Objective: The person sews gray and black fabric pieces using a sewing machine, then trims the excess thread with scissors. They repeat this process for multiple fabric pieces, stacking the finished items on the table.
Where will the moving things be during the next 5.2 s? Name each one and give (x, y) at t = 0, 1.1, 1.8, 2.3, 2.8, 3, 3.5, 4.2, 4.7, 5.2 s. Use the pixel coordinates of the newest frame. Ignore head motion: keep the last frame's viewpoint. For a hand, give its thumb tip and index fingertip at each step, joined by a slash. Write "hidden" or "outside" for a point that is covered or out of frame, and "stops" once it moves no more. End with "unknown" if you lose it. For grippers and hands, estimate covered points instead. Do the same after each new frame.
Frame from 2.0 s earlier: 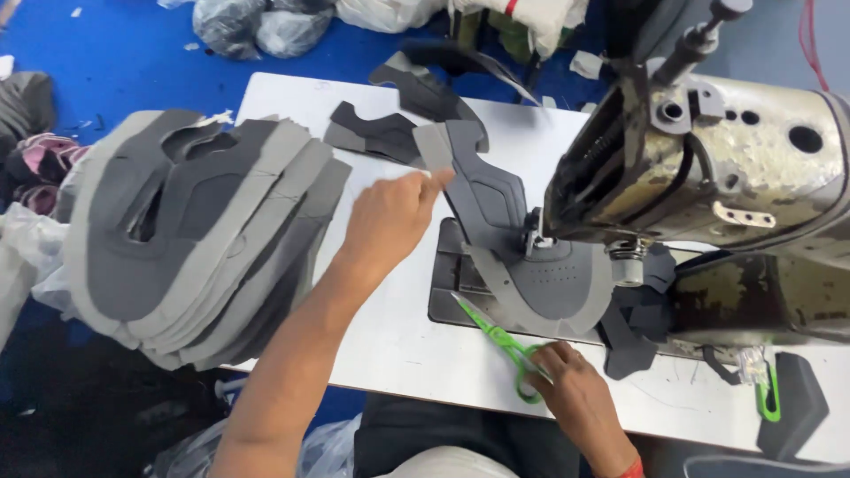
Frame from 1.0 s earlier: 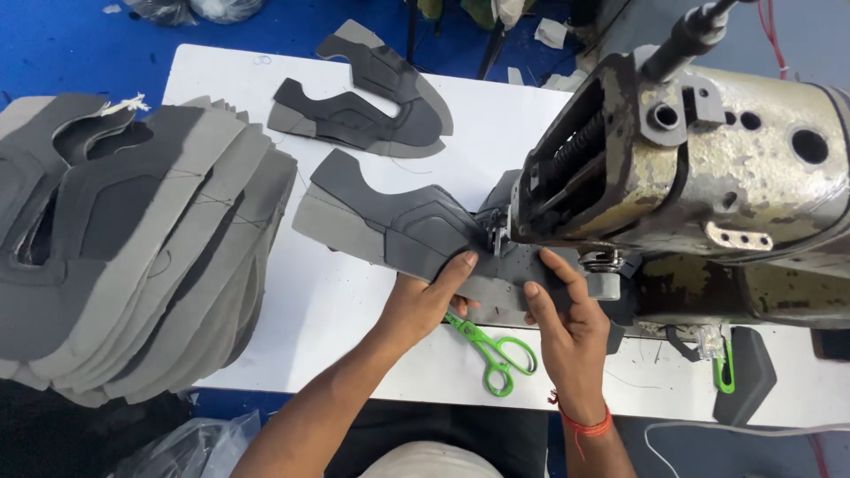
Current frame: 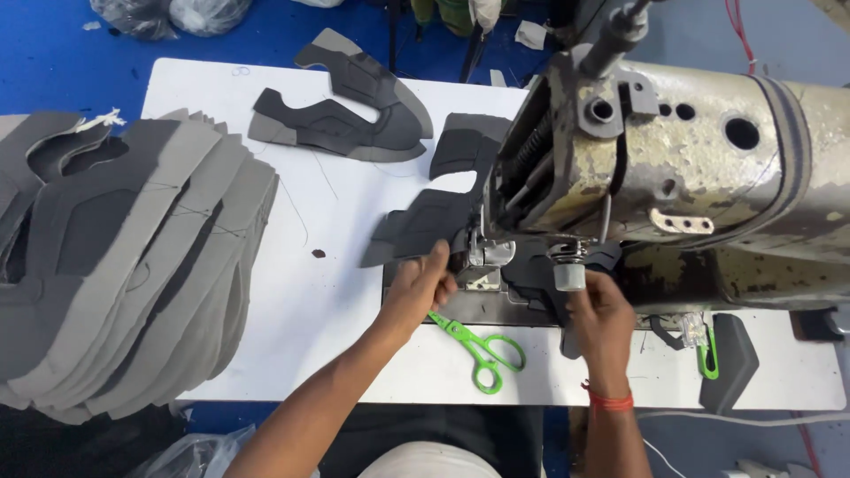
gray and black shoe upper: (445, 206) (430, 328) stops
gray and black shoe upper: (60, 246) (47, 251) (390, 405) (482, 375) (490, 363) (488, 364) (489, 365) (472, 364) (467, 371) (470, 358)
small black fabric piece: (574, 325) (550, 307) (573, 343) (590, 369) (455, 404) (456, 399) (455, 395) (440, 390) (434, 394) (409, 357)
left hand: (442, 250)/(448, 290) (40, 261)/outside (315, 443)/(304, 381) (454, 402)/(454, 375) (439, 393)/(443, 399) (442, 401)/(439, 409) (458, 420)/(446, 410) (441, 410)/(441, 388) (450, 435)/(454, 418) (446, 410)/(449, 390)
right hand: (578, 279)/(575, 273) (563, 347)/(562, 347) (465, 450)/(461, 418) (599, 411)/(624, 389) (469, 451)/(478, 423) (467, 445)/(474, 417) (468, 444)/(474, 416) (504, 419)/(496, 394) (474, 436)/(491, 398) (531, 403)/(540, 371)

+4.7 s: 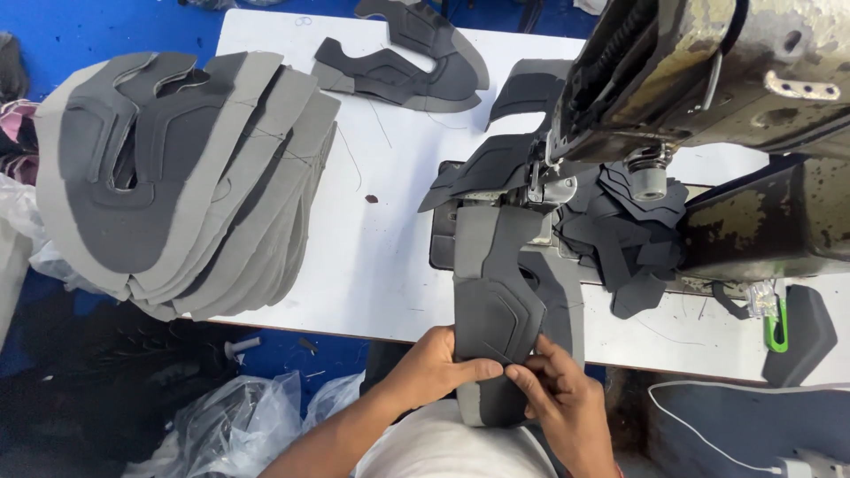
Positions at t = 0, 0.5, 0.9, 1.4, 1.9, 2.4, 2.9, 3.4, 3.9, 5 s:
gray and black shoe upper: (511, 312) (516, 296) (533, 296) (543, 289) (519, 291) (500, 284) (516, 304) (545, 312) (548, 309) (537, 266)
small black fabric piece: (478, 329) (455, 289) (459, 281) (463, 280) (464, 286) (465, 296) (487, 324) (514, 339) (516, 335) (511, 279)
left hand: (495, 364)/(499, 351) (494, 329)/(496, 315) (501, 314)/(499, 303) (507, 313)/(504, 301) (509, 320)/(512, 308) (507, 338)/(509, 323) (514, 362)/(515, 337) (525, 327)/(510, 303) (521, 297)/(501, 310) (526, 225)/(502, 239)
right hand: (517, 372)/(536, 340) (579, 343)/(588, 315) (575, 342)/(597, 309) (579, 342)/(601, 313) (587, 321)/(616, 288) (556, 336)/(554, 300) (535, 363)/(547, 334) (555, 381)/(579, 353) (555, 377)/(580, 349) (545, 326)/(592, 279)

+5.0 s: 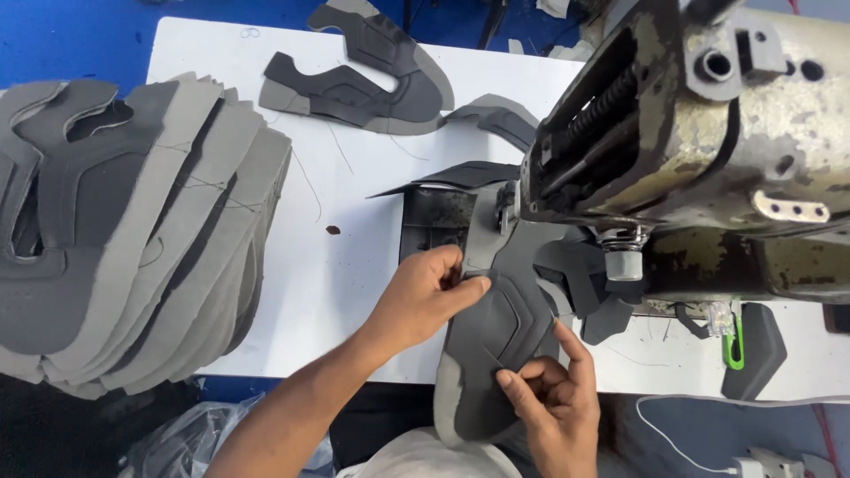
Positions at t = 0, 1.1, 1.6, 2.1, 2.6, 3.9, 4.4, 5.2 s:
gray and black shoe upper: (498, 319) (520, 268) (516, 250) (503, 267) (472, 276) (462, 267) (496, 281) (508, 269)
small black fabric piece: (471, 332) (496, 280) (503, 262) hidden hidden hidden hidden hidden
left hand: (486, 282)/(462, 294) (501, 266)/(481, 243) (490, 272)/(473, 215) (482, 237)/(482, 189) (488, 217)/(509, 197) (481, 228)/(505, 172) (488, 235)/(510, 172) (478, 217)/(487, 193)
right hand: (506, 378)/(554, 326) (535, 307)/(566, 256) (536, 281)/(552, 259) (523, 269)/(534, 223) (496, 263)/(520, 226) (507, 342)/(489, 342) (525, 305)/(501, 310) (554, 292)/(542, 310)

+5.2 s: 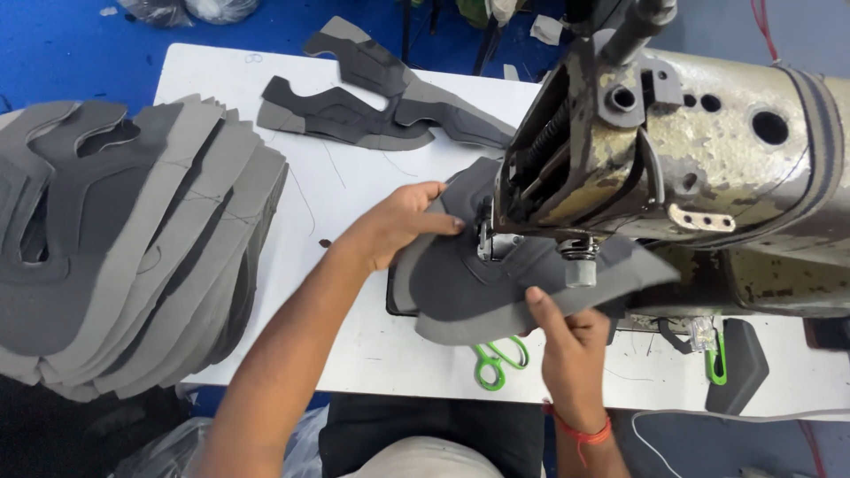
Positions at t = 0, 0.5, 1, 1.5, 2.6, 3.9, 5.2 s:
green-handled scissors: (493, 358) (493, 358) (493, 358) (493, 358) (450, 385) (397, 332) (471, 348)
gray and black shoe upper: (458, 117) (458, 117) (458, 117) (458, 117) (321, 101) (363, 260) (434, 137)
gray and black shoe upper: (485, 272) (477, 244) (460, 225) (460, 231) (482, 248) stops
left hand: (461, 227)/(472, 205) (464, 253)/(456, 216) (459, 246)/(446, 214) (457, 248)/(443, 213) (309, 155)/(297, 92) (358, 263)/(340, 216) (423, 357)/(409, 358)
right hand: (534, 297)/(523, 315) (517, 293)/(541, 264) (521, 265)/(525, 263) (524, 270)/(530, 281) (466, 414)/(480, 406) (381, 396)/(401, 391) (456, 397)/(462, 393)

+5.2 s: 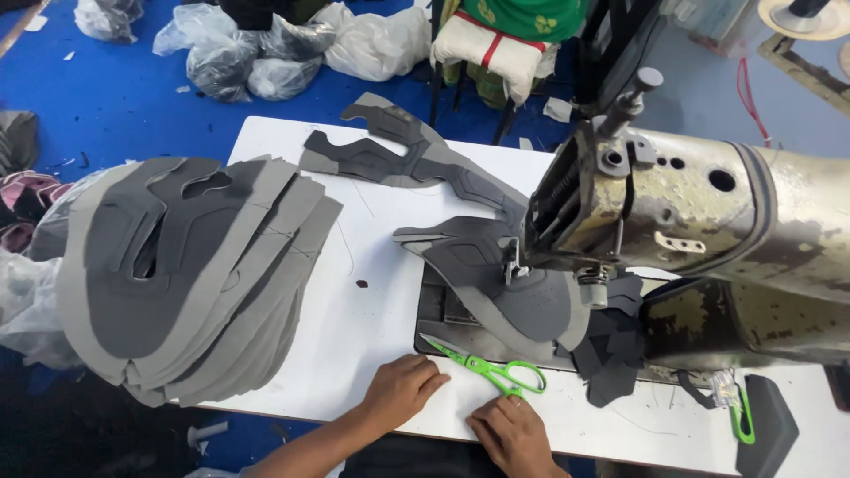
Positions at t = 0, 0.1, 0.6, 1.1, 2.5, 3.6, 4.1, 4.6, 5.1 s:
gray and black shoe upper: (502, 279) (502, 279) (502, 279) (495, 276) (447, 232) (462, 253) stops
small black fabric piece: hidden hidden hidden hidden hidden hidden (535, 337) (496, 334) (519, 341)
left hand: (445, 379)/(432, 381) (447, 386)/(433, 385) (433, 304)/(458, 321) (488, 273)/(487, 281) (487, 259)/(491, 250) (454, 388)/(448, 385) (458, 383)/(453, 381) (212, 273)/(214, 264) (137, 236)/(75, 277)
right hand: (475, 422)/(482, 417) (473, 428)/(480, 423) (477, 419)/(484, 386) (526, 331)/(540, 301) (561, 290)/(569, 278) (611, 253)/(611, 260) (540, 378)/(536, 372) (505, 385)/(512, 379) (531, 373)/(528, 362)

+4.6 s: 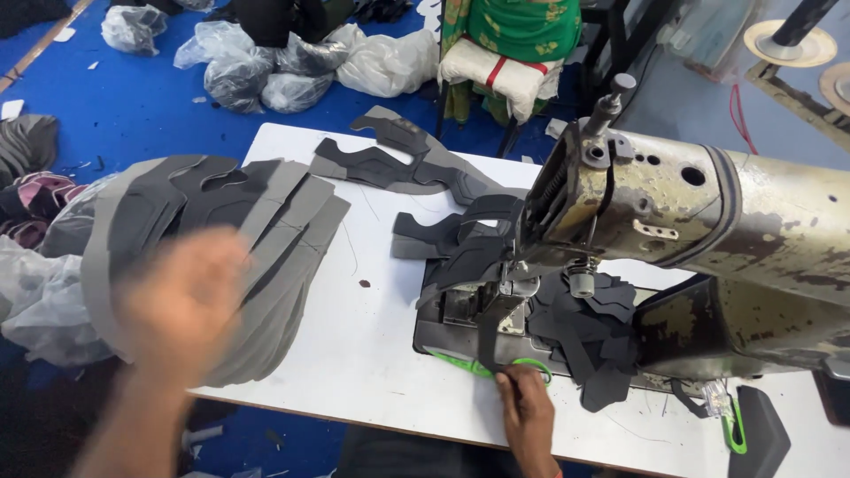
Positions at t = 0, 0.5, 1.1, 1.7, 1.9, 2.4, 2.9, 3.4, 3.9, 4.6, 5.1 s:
gray and black shoe upper: (173, 226) (168, 249) (137, 233) (503, 376) (512, 366) (509, 375) (507, 374) (500, 371) (476, 371) (489, 351) (502, 350)
small black fabric piece: (491, 329) (514, 337) (522, 344) (503, 366) (495, 374) (476, 396) (471, 391) (468, 397) (444, 394) (428, 341) (434, 337)
left hand: (229, 248)/(231, 241) (154, 227)/(95, 263) (97, 181)/(76, 160) (442, 382)/(447, 344) (467, 377)/(468, 355) (462, 385)/(470, 386) (474, 414)/(475, 385) (469, 422)/(458, 407) (462, 427)/(462, 404) (463, 379)/(462, 361) (471, 367)/(463, 345)
right hand: (499, 378)/(507, 373) (525, 367)/(522, 358) (529, 387)/(527, 365) (549, 428)/(541, 414) (572, 406)/(579, 392) (488, 439)/(493, 412) (482, 440)/(488, 409) (484, 437)/(517, 404) (483, 433)/(493, 403) (531, 407)/(544, 376) (528, 408)/(546, 379)

